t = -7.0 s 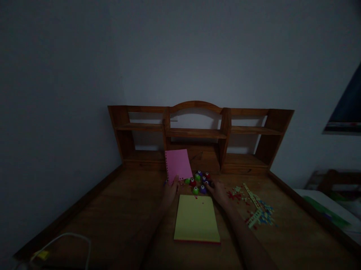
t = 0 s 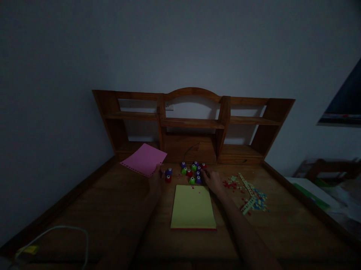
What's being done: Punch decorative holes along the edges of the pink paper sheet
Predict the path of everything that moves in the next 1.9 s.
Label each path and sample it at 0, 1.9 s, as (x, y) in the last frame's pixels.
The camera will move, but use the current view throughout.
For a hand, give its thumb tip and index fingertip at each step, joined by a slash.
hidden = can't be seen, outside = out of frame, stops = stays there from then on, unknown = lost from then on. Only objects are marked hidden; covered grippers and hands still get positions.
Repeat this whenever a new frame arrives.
pink paper sheet: (144, 160) (167, 153)
left hand: (162, 163)/(163, 168) (174, 168)/(174, 167)
right hand: (203, 171)/(202, 171) (172, 179)/(170, 173)

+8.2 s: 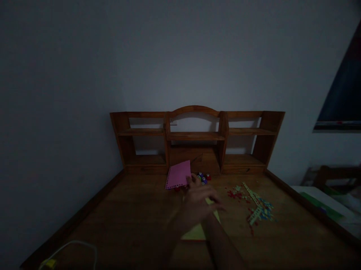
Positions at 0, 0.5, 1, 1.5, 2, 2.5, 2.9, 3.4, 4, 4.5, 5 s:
pink paper sheet: hidden (185, 160) (185, 166) (182, 167) (185, 168) (182, 167) (177, 168) (181, 167) (183, 168) (178, 166) (182, 166)
red craft punch: (208, 177) (208, 177) (208, 177) (208, 177) (208, 177) (211, 174) (199, 177) (197, 180) stops

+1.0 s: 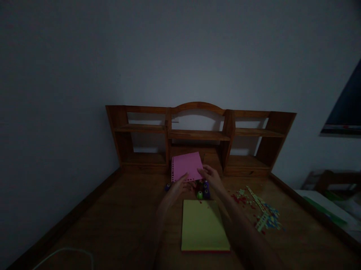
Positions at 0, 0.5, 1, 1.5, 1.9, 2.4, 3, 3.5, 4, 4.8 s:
pink paper sheet: (187, 167) (183, 168) (186, 169) (184, 168) (178, 169) (183, 168) (185, 169) (180, 167) (184, 167) (185, 168)
red craft punch: (210, 179) (210, 179) (210, 179) (214, 175) (201, 179) (200, 183) stops
right hand: (200, 169)/(198, 168) (212, 178)/(212, 177) (211, 181)/(211, 178) (212, 177)/(213, 174) (200, 183)/(198, 178) (198, 184)/(197, 182) stops

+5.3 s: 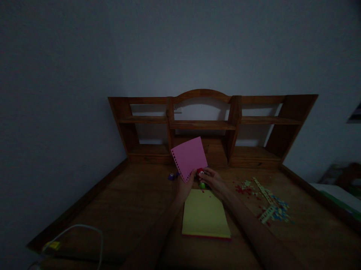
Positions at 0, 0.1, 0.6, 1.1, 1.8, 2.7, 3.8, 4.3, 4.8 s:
right hand: (200, 175)/(200, 171) (201, 175)/(201, 172) (203, 172)/(202, 174) (203, 172)/(202, 174) (204, 171)/(203, 172) (204, 171)/(202, 172) (205, 170)/(203, 170) (206, 168)/(203, 168) (205, 171)/(203, 171)

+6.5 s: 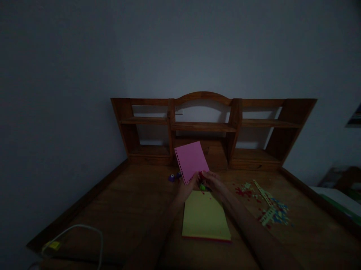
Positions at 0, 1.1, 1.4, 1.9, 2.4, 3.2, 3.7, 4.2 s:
red craft punch: (201, 175) (216, 172) (217, 176) stops
right hand: (203, 173)/(202, 177) (216, 168)/(217, 170) (215, 173)/(216, 176) (214, 174)/(214, 179) stops

